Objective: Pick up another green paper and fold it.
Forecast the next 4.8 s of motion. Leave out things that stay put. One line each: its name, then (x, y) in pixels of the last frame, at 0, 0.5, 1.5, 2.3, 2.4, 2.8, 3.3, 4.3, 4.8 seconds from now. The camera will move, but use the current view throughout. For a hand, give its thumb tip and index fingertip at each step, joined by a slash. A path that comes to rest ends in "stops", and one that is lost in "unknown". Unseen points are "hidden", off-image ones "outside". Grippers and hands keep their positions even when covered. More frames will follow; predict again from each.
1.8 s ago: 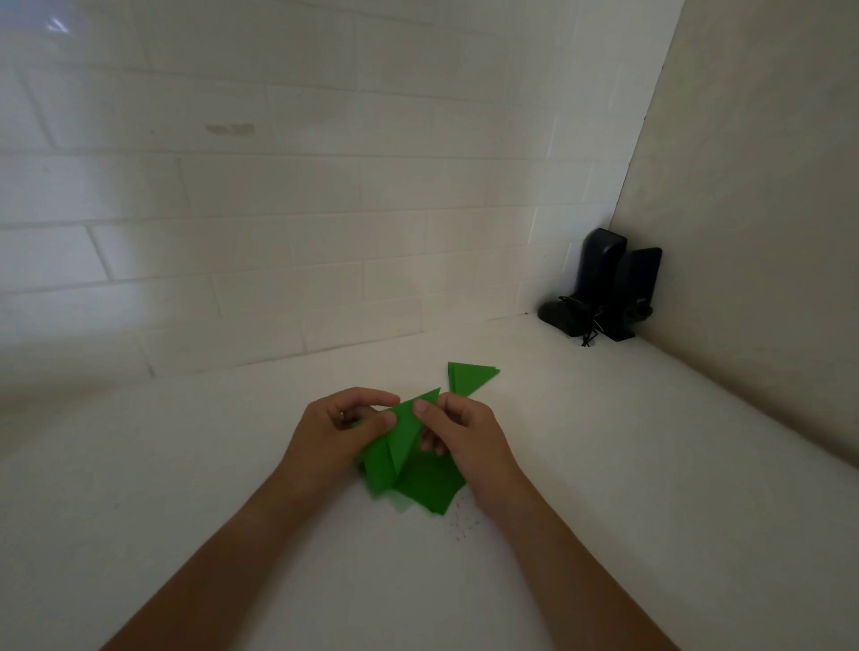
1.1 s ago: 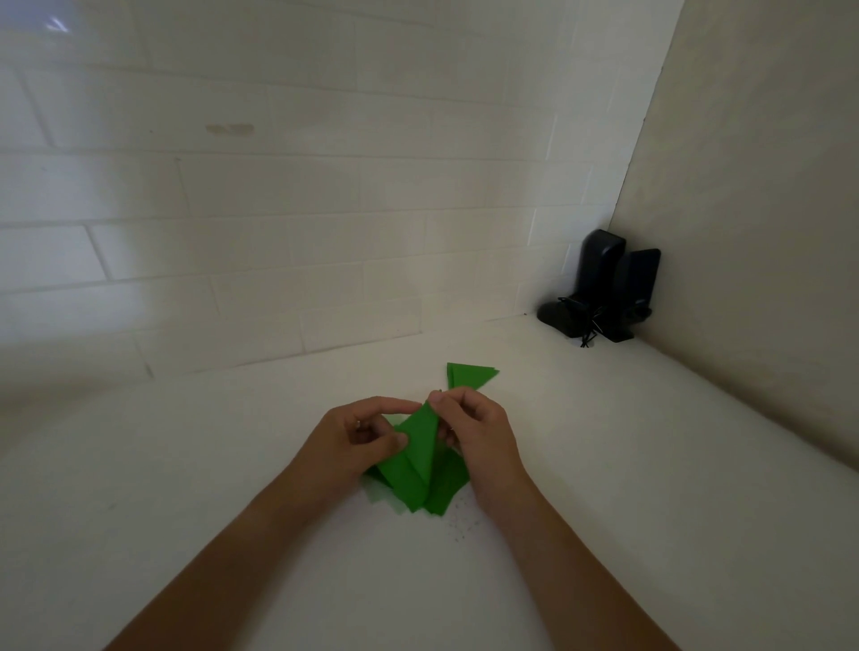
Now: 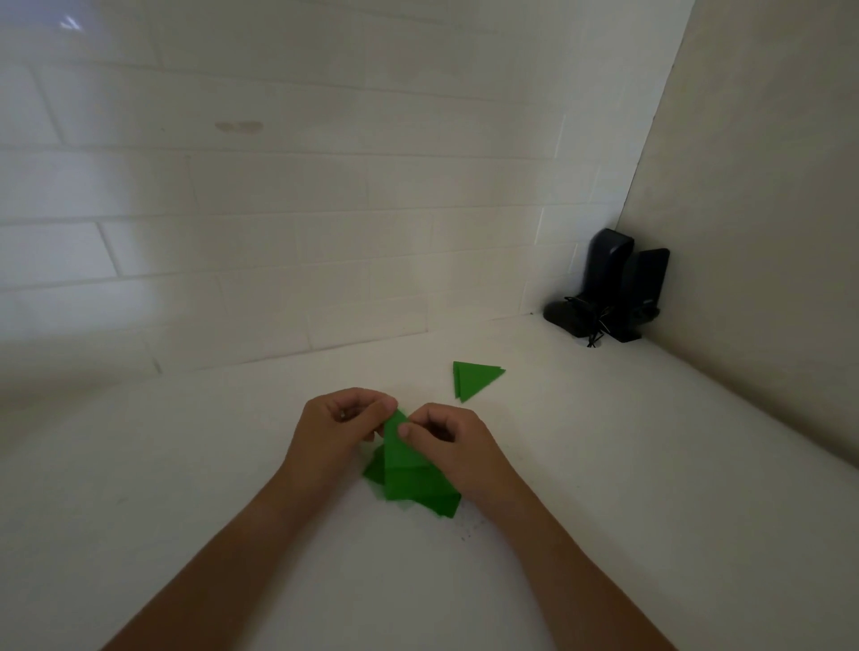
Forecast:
folded green paper: (407, 459) (407, 451) (418, 430) (422, 450) (422, 447) (418, 443) (413, 441) (406, 422) (401, 410)
left hand: (389, 405)/(398, 410) (391, 403)/(401, 409) (396, 413)/(402, 409) (408, 430)/(411, 435) (407, 428)/(408, 434) (400, 425)/(405, 428) (398, 421)/(404, 425) (398, 417)/(403, 418) (389, 406)/(393, 407)
right hand: (399, 425)/(401, 441) (403, 422)/(407, 437) (411, 409)/(420, 429) (431, 397)/(426, 409) (430, 399)/(424, 410) (430, 400)/(423, 410) (427, 403)/(421, 412) (419, 406)/(412, 416) (420, 407)/(414, 418)

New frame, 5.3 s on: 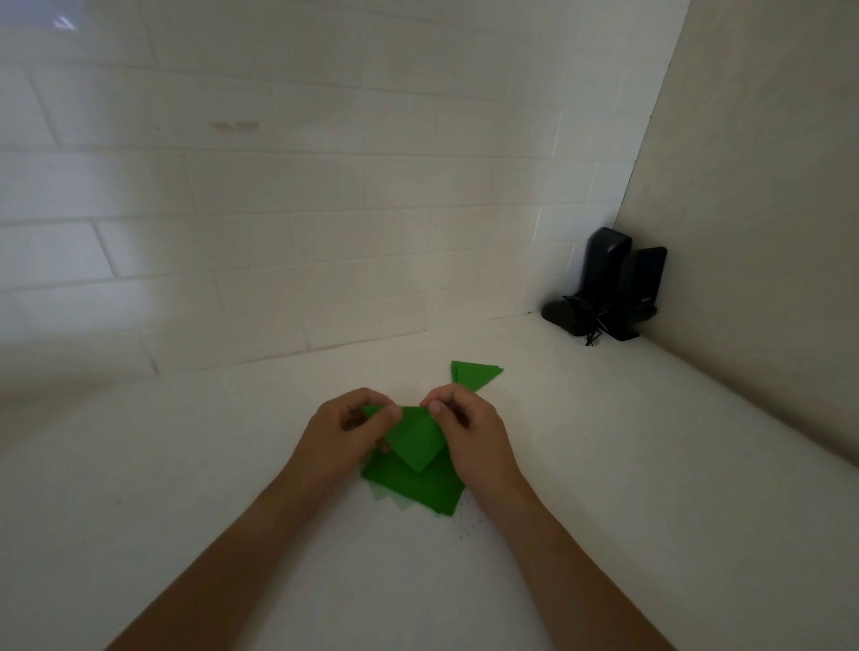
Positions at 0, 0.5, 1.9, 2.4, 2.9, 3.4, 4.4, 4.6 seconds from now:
folded green paper: (415, 435) (412, 441) (413, 428) (409, 429) (405, 446) (410, 451) (401, 445) (396, 436)
left hand: (395, 413)/(400, 418) (399, 421)/(401, 427) (370, 406)/(381, 404) (389, 415)/(381, 403) (386, 404)/(391, 406) (392, 408)/(396, 412) (381, 399)/(388, 411) (372, 394)/(379, 405)
right hand: (432, 402)/(422, 409) (415, 408)/(426, 384) (436, 418)/(413, 414) (437, 412)/(426, 413) (409, 412)/(401, 430) (405, 418)/(405, 430) (408, 413)/(408, 431) (411, 410)/(410, 428)

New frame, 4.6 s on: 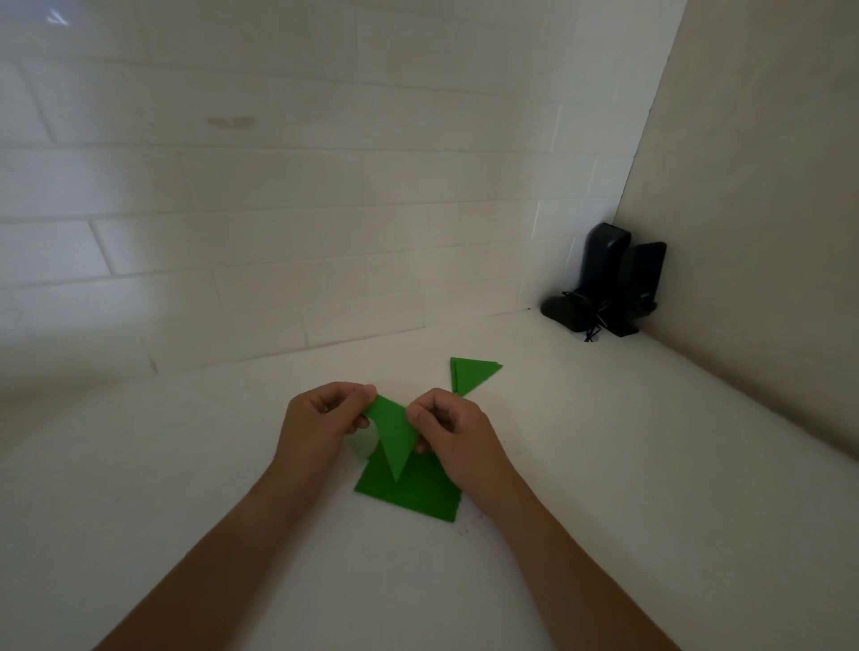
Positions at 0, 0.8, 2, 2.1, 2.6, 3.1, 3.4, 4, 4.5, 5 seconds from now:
folded green paper: (395, 432) (418, 435) (409, 449) (409, 449) (415, 448) (414, 446) (403, 428) (412, 406) stops
left hand: (371, 390)/(378, 402) (386, 411)/(376, 414) (385, 403)/(395, 410) (385, 402)/(396, 411) (395, 418)/(398, 406) (393, 413)/(401, 403) (380, 405)/(388, 398) (384, 409)/(391, 402) (386, 412)/(391, 407) (392, 407)/(381, 426)
right hand: (410, 407)/(408, 424) (416, 402)/(412, 423) (404, 413)/(409, 427) (404, 413)/(409, 427) (409, 410)/(407, 408) (410, 407)/(410, 409) (415, 405)/(414, 408) (417, 408)/(420, 398) (424, 402)/(422, 402) (419, 403)/(421, 415)

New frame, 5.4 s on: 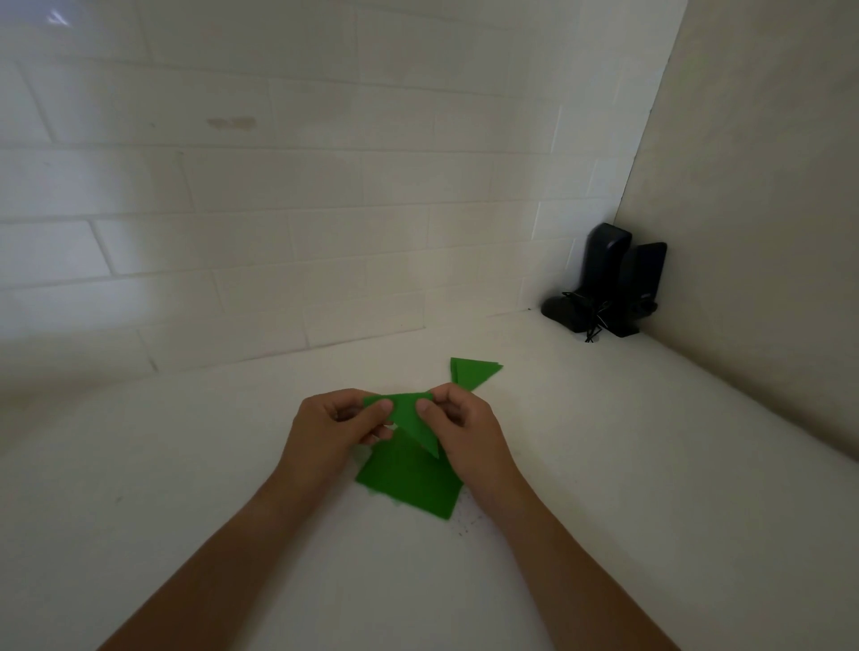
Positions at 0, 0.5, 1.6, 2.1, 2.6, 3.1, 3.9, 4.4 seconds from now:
folded green paper: (409, 416) (413, 425) (413, 442) (414, 427) (420, 433) (421, 437) (420, 457) (388, 446)
right hand: (419, 402)/(421, 414) (424, 399)/(418, 414) (415, 409)/(406, 424) (426, 399)/(417, 414) (415, 404)/(410, 413) (415, 407)/(410, 417) (406, 414)/(404, 420) (410, 415)/(411, 427)

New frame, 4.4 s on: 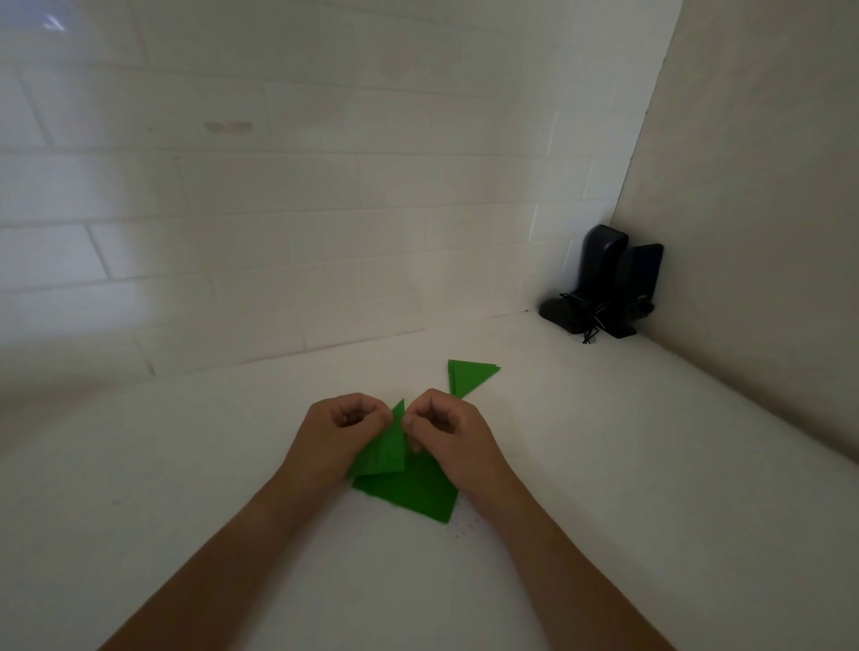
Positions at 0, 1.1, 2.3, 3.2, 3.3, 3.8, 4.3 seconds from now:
folded green paper: (385, 448) (403, 424) (409, 433) (409, 439) (412, 449) stops
left hand: (386, 414)/(394, 423) (384, 429)/(397, 397) (375, 426)/(403, 397) (411, 444)/(401, 416) (398, 434)/(401, 416) (382, 433)/(395, 425) (380, 421)/(385, 421)
right hand: (407, 418)/(408, 429) (418, 412)/(419, 400) (429, 402)/(424, 390) (416, 418)/(409, 407) (417, 416)/(405, 407) (403, 422)/(406, 408) (409, 419)/(398, 410)

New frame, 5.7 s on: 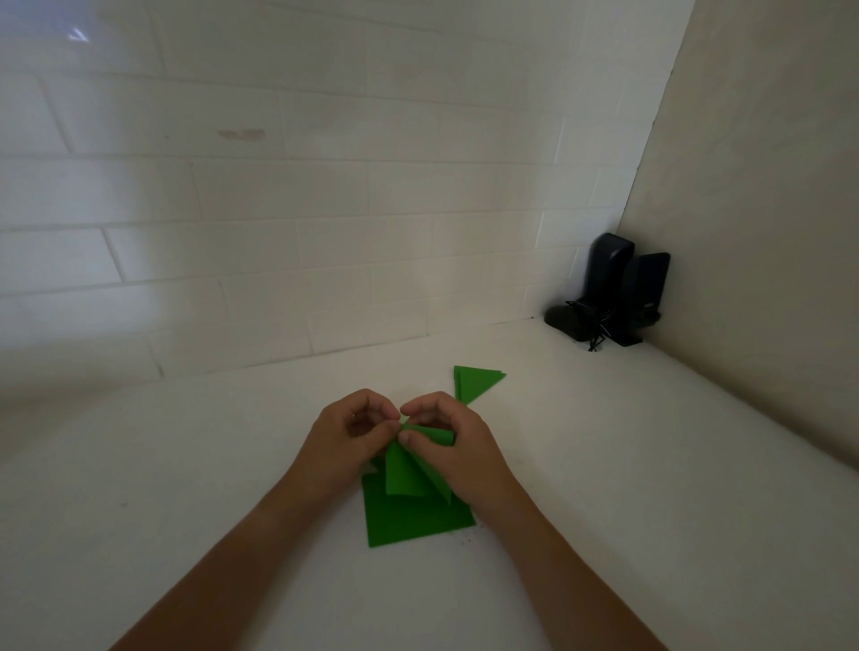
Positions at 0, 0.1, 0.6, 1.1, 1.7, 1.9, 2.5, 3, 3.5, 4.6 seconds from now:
folded green paper: (413, 464) (415, 464) (415, 456) (417, 451) (421, 448) (421, 445) (412, 438) (394, 426) (405, 446) (395, 441)
left hand: (394, 425)/(395, 423) (395, 426)/(396, 424) (379, 427)/(402, 420) (391, 427)/(399, 421) (395, 418)/(401, 411) (393, 415)/(399, 410) (398, 414)/(401, 427) (386, 407)/(390, 419) stops
right hand: (402, 430)/(407, 411) (402, 431)/(407, 412) (405, 427)/(410, 413) (421, 408)/(407, 420) (412, 418)/(410, 416) (414, 413)/(416, 422) (421, 408)/(422, 427) (419, 416)/(416, 430) (414, 417)/(414, 429) (410, 424)/(412, 436)

